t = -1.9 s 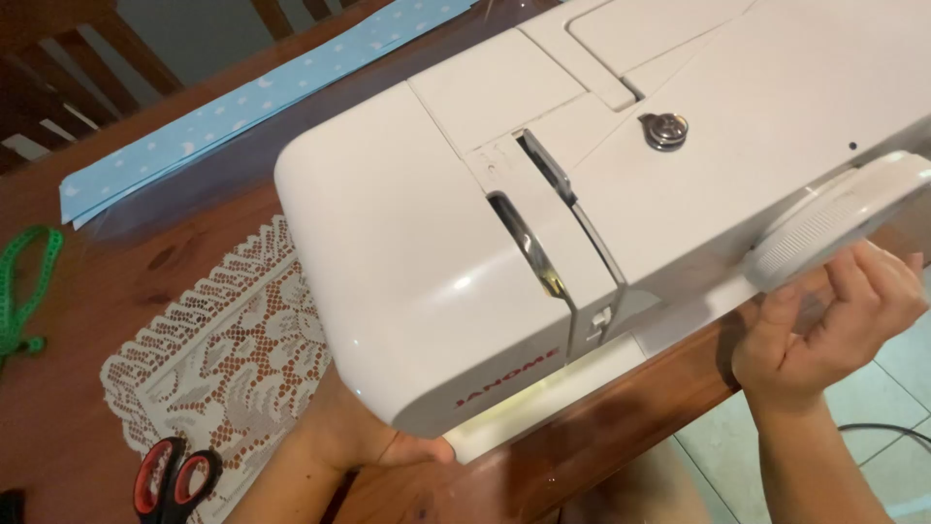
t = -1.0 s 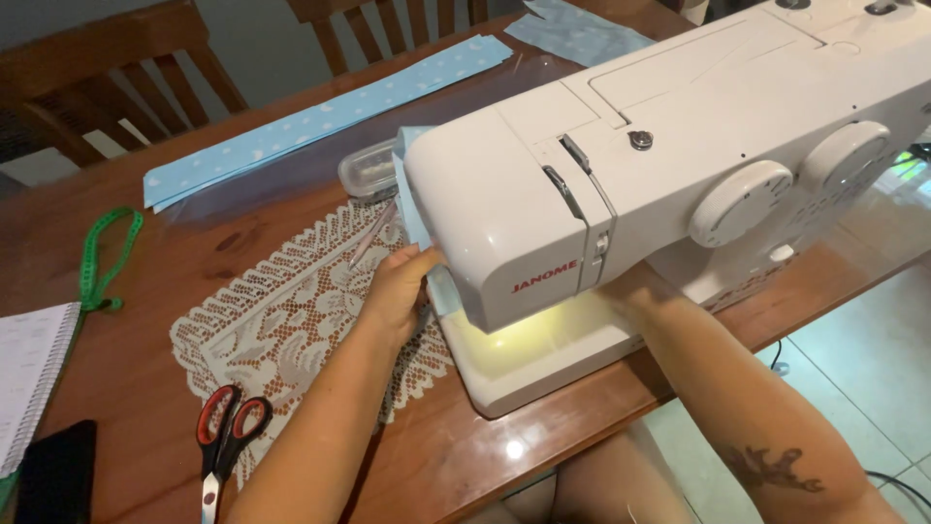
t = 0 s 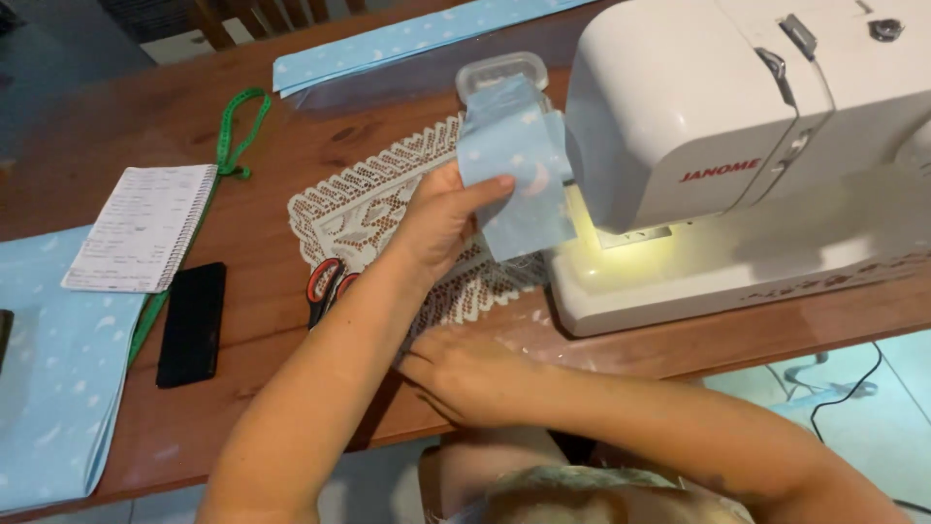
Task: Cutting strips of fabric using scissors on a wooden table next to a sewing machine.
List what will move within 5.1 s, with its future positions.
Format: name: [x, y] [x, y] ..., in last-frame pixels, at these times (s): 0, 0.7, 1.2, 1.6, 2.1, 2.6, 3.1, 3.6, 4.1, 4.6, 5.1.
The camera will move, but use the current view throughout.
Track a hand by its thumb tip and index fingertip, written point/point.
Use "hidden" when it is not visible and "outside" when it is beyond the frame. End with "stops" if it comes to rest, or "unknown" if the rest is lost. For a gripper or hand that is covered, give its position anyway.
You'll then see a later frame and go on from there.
light blue moon-and-star fabric strip with clear plastic layer: [512, 163] [477, 142] [421, 160] [400, 186] [419, 265] [407, 261] [417, 257] stops
scissors with black and red handles: [320, 309] [393, 343] [498, 409] [533, 330] [599, 315] [565, 376] [556, 400] [554, 392] stops
left hand: [511, 185]/[507, 159] [459, 177]/[449, 148] [397, 206]/[390, 173] [402, 264]/[384, 221] [435, 328]/[423, 296] [451, 341]/[420, 295] [468, 351]/[440, 293] stops
right hand: [419, 389]/[410, 372] [410, 340]/[389, 307] [546, 420]/[536, 402] [564, 376]/[518, 388] [529, 354]/[550, 374] [562, 440]/[558, 416] [557, 453]/[553, 438] stops

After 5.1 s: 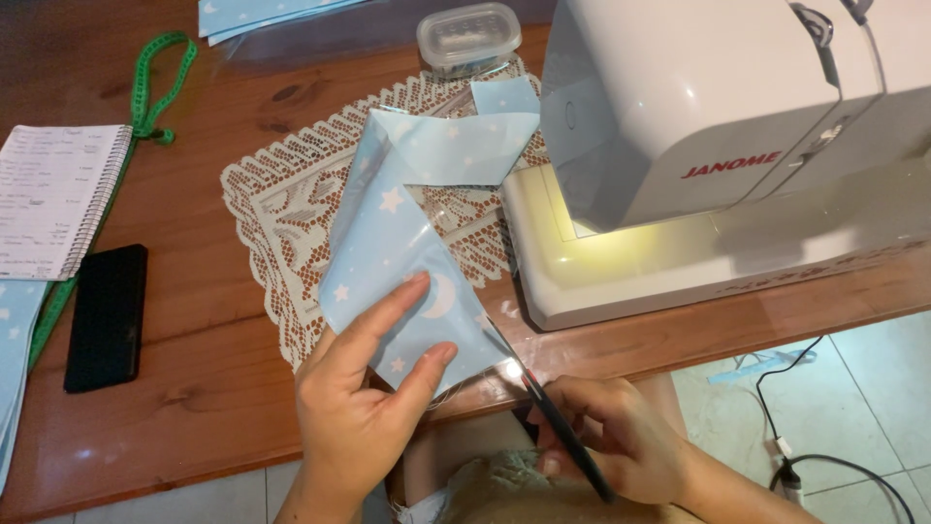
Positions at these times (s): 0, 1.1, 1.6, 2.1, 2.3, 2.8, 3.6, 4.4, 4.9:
light blue moon-and-star fabric strip with clear plastic layer: [387, 239] [391, 241] [413, 257] [414, 258] [413, 259] [429, 267] [439, 279] [452, 279] [453, 280]
scissors with black and red handles: [529, 381] [541, 387] [547, 392] [549, 392] [551, 397] [562, 409] [567, 401] [564, 395] [563, 395]
left hand: [446, 347]/[418, 287] [451, 352]/[417, 291] [475, 370]/[444, 311] [479, 370]/[445, 312] [482, 378]/[448, 316] [498, 392]/[463, 332] [488, 366]/[447, 298] [515, 384]/[473, 322] [517, 383]/[470, 319]
right hand: [537, 463]/[536, 431] [541, 457]/[563, 453] [549, 461]/[584, 454] [550, 459]/[573, 456] [551, 459]/[581, 460] [548, 457]/[577, 458] [557, 447]/[605, 451] [566, 454]/[601, 447] [571, 464]/[584, 450]

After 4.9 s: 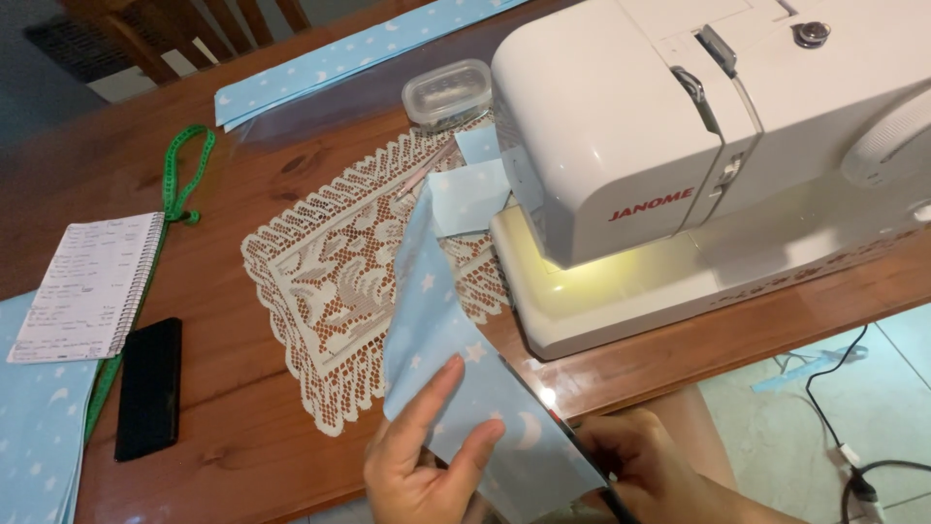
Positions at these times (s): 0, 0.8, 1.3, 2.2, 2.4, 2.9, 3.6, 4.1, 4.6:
light blue moon-and-star fabric strip with clear plastic layer: [433, 329] [456, 332] [452, 332] [447, 352] [458, 361] [459, 362] [460, 344] [456, 355] [413, 339]
scissors with black and red handles: [564, 428] [570, 434] [572, 435] [566, 436] [571, 435] [569, 427] [560, 402] [554, 408] [559, 413]
left hand: [506, 423]/[452, 366] [521, 438]/[487, 383] [522, 437]/[483, 383] [476, 400]/[426, 347] [492, 415]/[441, 358] [493, 413]/[440, 359] [511, 427]/[463, 362] [402, 426]/[390, 340] [471, 409]/[392, 313]
right hand: [579, 499]/[591, 483] [559, 482]/[587, 478] [595, 484]/[582, 481] [562, 489]/[603, 491] [577, 484]/[592, 493] [568, 478]/[607, 478] [582, 459]/[603, 452] [550, 453]/[603, 455] [552, 450]/[593, 449]

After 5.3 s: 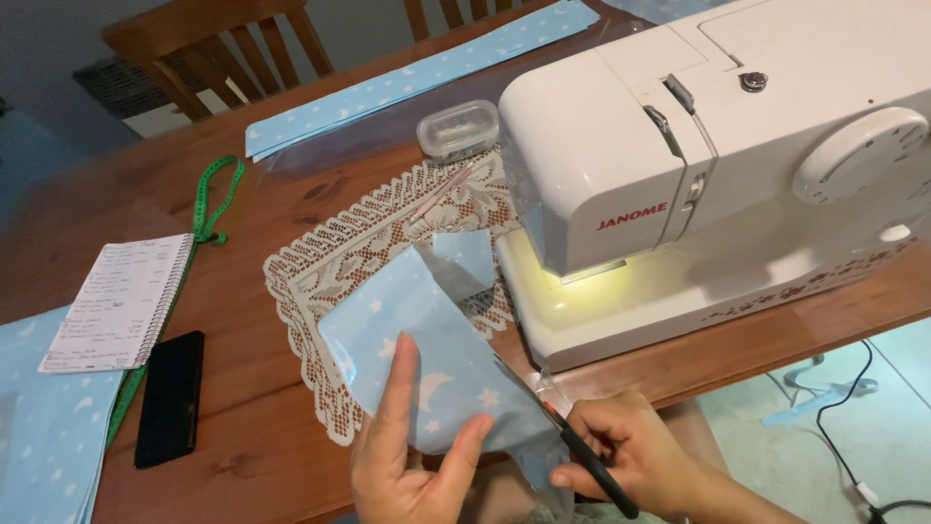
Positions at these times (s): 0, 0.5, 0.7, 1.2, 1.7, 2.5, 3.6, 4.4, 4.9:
light blue moon-and-star fabric strip with clear plastic layer: [425, 357] [425, 361] [446, 369] [448, 371] [458, 374] [417, 351] [431, 377] stops
scissors with black and red handles: [557, 422] [559, 421] [560, 416] [559, 420] [554, 417] [556, 402] [551, 433] [549, 423] [548, 421]
left hand: [489, 419]/[403, 346] [488, 423]/[403, 353] [507, 435]/[434, 366] [509, 436]/[438, 368] [498, 468]/[424, 372] [462, 409]/[400, 319] [488, 442]/[427, 373] stops
right hand: [554, 478]/[602, 457] [551, 474]/[602, 458] [550, 473]/[593, 459] [549, 470]/[597, 459] [551, 472]/[600, 461] [555, 437]/[600, 435] [553, 481]/[575, 463] [544, 461]/[591, 460] [534, 472]/[596, 458]

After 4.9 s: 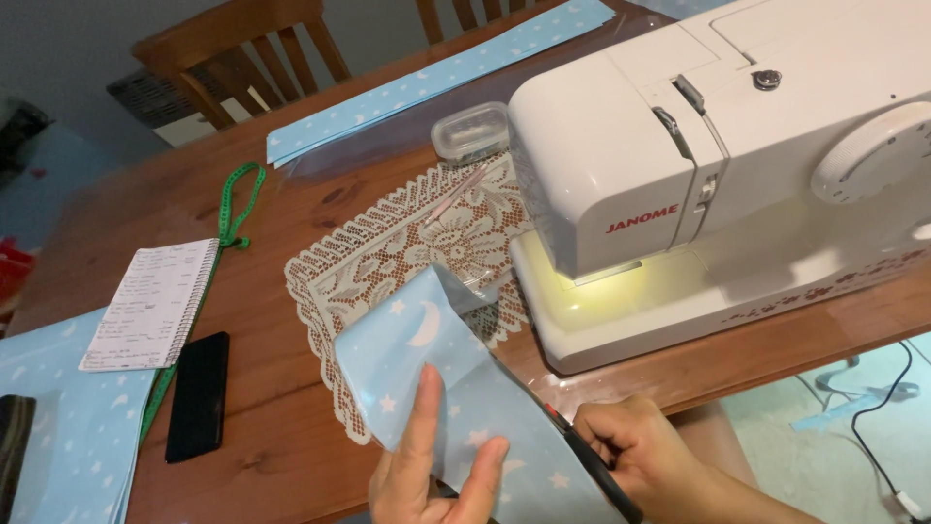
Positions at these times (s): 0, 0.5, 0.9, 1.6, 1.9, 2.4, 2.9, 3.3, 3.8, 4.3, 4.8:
light blue moon-and-star fabric strip with clear plastic layer: [444, 386] [471, 393] [475, 394] [448, 382] [413, 376] [436, 389] [438, 390] [462, 405] [479, 408] [483, 408] [499, 412]
left hand: [499, 438]/[431, 377] [520, 452]/[461, 382] [524, 455]/[463, 385] [448, 420]/[423, 343] [453, 419]/[380, 361] [481, 432]/[411, 378] [489, 434]/[419, 377] [506, 441]/[441, 382] [529, 452]/[474, 389] [531, 450]/[470, 389] [539, 466]/[487, 395]
right hand: [547, 475]/[610, 462] [570, 463]/[605, 461] [563, 459]/[604, 464] [560, 467]/[602, 464] [565, 469]/[606, 464] [557, 468]/[608, 463] [557, 461]/[611, 463] [569, 458]/[612, 460] [571, 462]/[607, 463] [557, 465]/[607, 460] [563, 461]/[607, 458]

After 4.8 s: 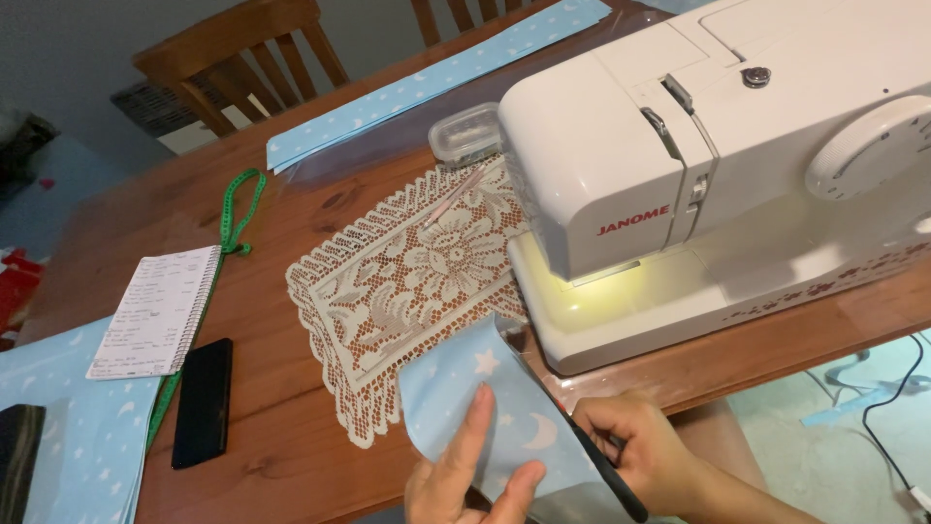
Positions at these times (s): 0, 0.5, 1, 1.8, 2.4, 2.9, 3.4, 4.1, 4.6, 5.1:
light blue moon-and-star fabric strip with clear plastic layer: [495, 415] [479, 412] [461, 413] [381, 391] [409, 399] [413, 400] [425, 405] [463, 409] [463, 410] [454, 412]
scissors with black and red handles: [572, 425] [560, 418] [589, 443] [546, 459] [553, 456] [564, 455] [556, 440] [565, 441] [564, 443] [550, 436]
left hand: [535, 468]/[481, 398] [525, 458]/[467, 393] [489, 442]/[428, 392] [454, 432]/[389, 391] [474, 434]/[417, 398] [480, 438]/[417, 401] [484, 440]/[418, 400] [509, 449]/[454, 399] [509, 452]/[453, 401] [451, 430]/[396, 382]
right hand: [561, 462]/[605, 459] [566, 457]/[609, 458] [559, 484]/[587, 476] [551, 512]/[566, 496] [555, 497]/[582, 483] [578, 482]/[597, 482] [555, 483]/[600, 480] [555, 474]/[598, 472] [551, 476]/[596, 475] [543, 481]/[595, 477]

